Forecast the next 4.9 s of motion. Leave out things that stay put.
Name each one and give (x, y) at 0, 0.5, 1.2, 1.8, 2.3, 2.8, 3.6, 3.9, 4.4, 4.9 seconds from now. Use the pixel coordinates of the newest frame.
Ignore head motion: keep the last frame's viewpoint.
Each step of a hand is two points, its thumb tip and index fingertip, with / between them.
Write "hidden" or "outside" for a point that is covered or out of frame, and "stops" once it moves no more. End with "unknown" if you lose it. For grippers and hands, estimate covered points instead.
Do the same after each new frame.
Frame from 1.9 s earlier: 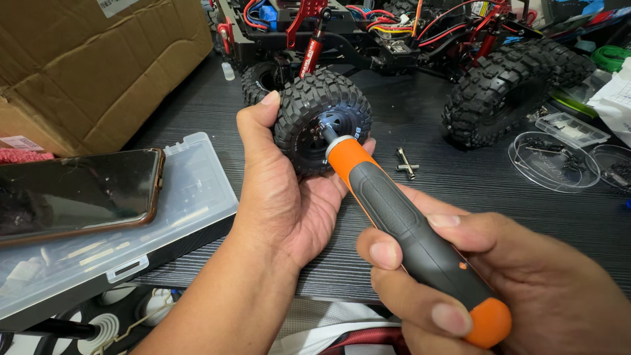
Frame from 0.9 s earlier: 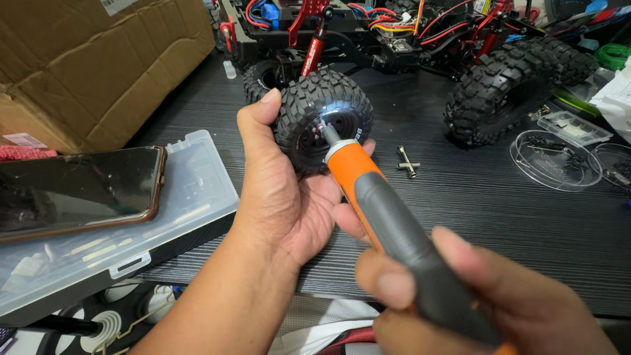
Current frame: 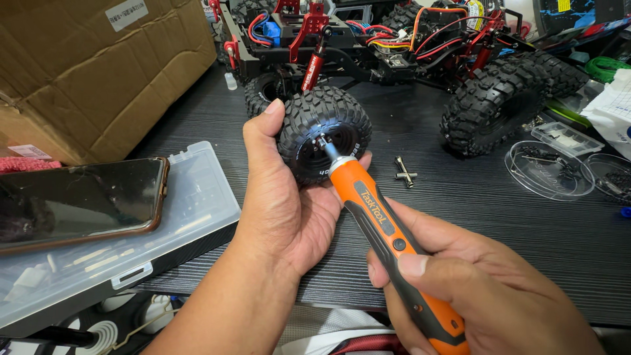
left hand: (268, 101)/(323, 103) (270, 99)/(326, 105) (272, 103)/(323, 105) (268, 105)/(326, 107) (265, 106)/(327, 110) (267, 106)/(337, 113) (267, 107)/(325, 111) (266, 106)/(328, 112) stops
right hand: (403, 264)/(370, 216) (404, 253)/(376, 215) (415, 245)/(361, 236) (435, 242)/(380, 261) (441, 242)/(367, 252) (419, 241)/(381, 271) (418, 243)/(377, 270) (426, 245)/(372, 267) (414, 248)/(372, 278) (409, 253)/(367, 275)

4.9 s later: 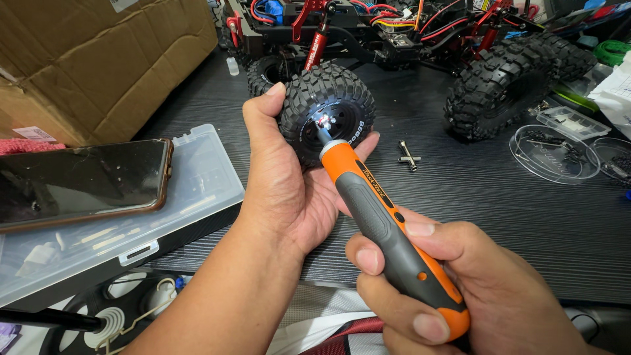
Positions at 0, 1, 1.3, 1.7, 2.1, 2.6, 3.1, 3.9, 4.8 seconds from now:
right hand: (415, 232)/(372, 254) (424, 220)/(387, 246) (417, 227)/(373, 254) (417, 228)/(375, 252) (419, 226)/(378, 258) (420, 239)/(371, 265) (413, 228)/(379, 264) (408, 220)/(372, 259) (404, 233)/(365, 257)

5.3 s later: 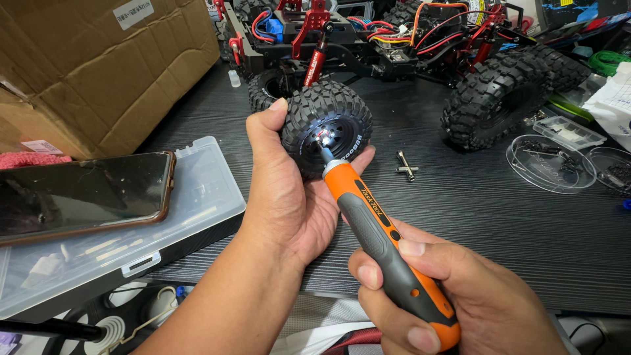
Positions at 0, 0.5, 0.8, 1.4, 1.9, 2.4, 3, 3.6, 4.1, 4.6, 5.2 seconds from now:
orange and gray electric screwdriver: (383, 241) (384, 240) (387, 242) (393, 238) (393, 234) (392, 235) (394, 234) (393, 237) (398, 240) (404, 232) (405, 228)
right hand: (403, 246)/(366, 267) (407, 242)/(372, 271) (413, 246)/(373, 274) (420, 240)/(382, 270) (419, 239)/(382, 267) (418, 240)/(384, 265) (419, 238)/(384, 264) (418, 235)/(386, 269) (423, 241)/(385, 268) (431, 236)/(390, 262) (437, 238)/(387, 236)

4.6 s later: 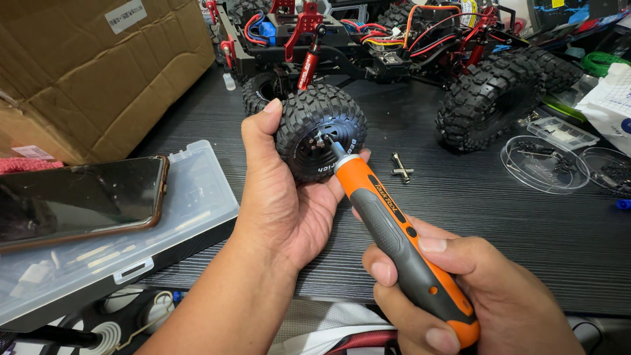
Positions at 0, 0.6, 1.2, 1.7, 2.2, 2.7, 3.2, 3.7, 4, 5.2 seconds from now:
orange and gray electric screwdriver: (397, 236) (398, 232) (395, 235) (405, 246) (460, 185) (448, 163) stops
small metal cross wrench: (402, 171) (402, 171) (402, 171) (402, 171) (402, 171) (402, 171) (399, 161) (395, 174) (398, 184) (321, 164)
left hand: (268, 100)/(322, 104) (267, 100)/(324, 106) (267, 102)/(322, 108) (265, 99)/(324, 104) (259, 99)/(312, 97) (265, 98)/(318, 96) (264, 95)/(316, 95) (263, 99)/(315, 96) (264, 99)/(315, 96) (260, 101)/(329, 116)
right hand: (424, 239)/(384, 266) (431, 241)/(381, 240) (427, 245)/(383, 265) (443, 257)/(399, 277) (462, 205)/(456, 156) (453, 190)/(451, 141) (395, 174)/(405, 165) (398, 190)/(416, 183) (397, 198)/(412, 186) (343, 169)/(337, 194)

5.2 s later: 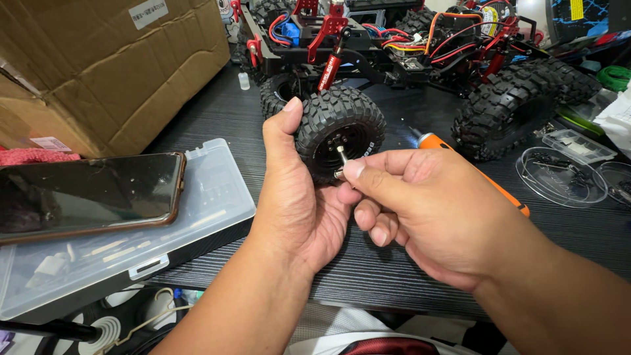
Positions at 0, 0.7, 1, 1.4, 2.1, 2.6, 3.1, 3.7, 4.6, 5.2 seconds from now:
left hand: (286, 102)/(353, 120) (288, 103)/(358, 127) (285, 101)/(356, 121) (287, 104)/(350, 122) (288, 98)/(352, 114) (288, 97)/(357, 122) (288, 94)/(360, 121) (290, 98)/(362, 127) (287, 99)/(356, 121) (287, 99)/(365, 131)
right hand: (363, 174)/(355, 199) (362, 156)/(337, 184) (367, 167)/(347, 178) (356, 159)/(343, 185) (361, 168)/(354, 182) (364, 165)/(338, 176) (366, 165)/(330, 182) (364, 166)/(334, 177) (362, 174)/(342, 184) (366, 167)/(343, 182)

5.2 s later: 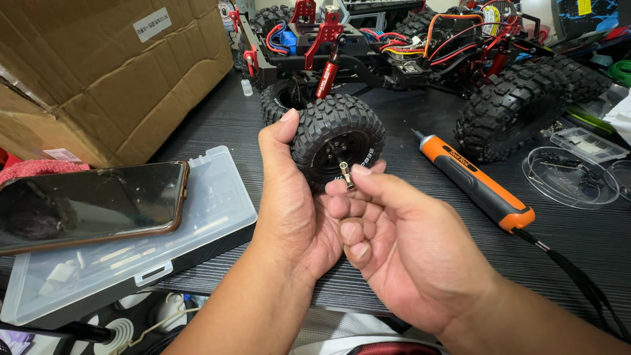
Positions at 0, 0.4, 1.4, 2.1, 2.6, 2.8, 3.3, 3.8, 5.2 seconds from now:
black RC wheel with white tire lettering: (337, 142) (339, 144) (337, 147) (375, 160) (404, 160) (408, 160) (408, 162) (406, 165) (459, 171)
small metal cross wrench: (347, 176) (350, 177) (348, 177) (387, 192) (426, 178) (443, 173) (467, 187) (453, 192) hidden
left hand: (283, 109)/(364, 137) (286, 117)/(359, 135) (280, 121)/(336, 122) (319, 126)/(391, 172) (345, 131)/(416, 145) (349, 132)/(422, 137) (349, 129)/(414, 135) (350, 135)/(416, 143) (348, 178)/(374, 167)
right hand: (366, 174)/(343, 189) (364, 177)/(344, 189) (366, 181)/(352, 191) (399, 181)/(386, 211) (438, 163)/(440, 192) (458, 162)/(462, 195) (456, 199)/(488, 205) (454, 205)/(478, 212) (457, 220)/(461, 126)

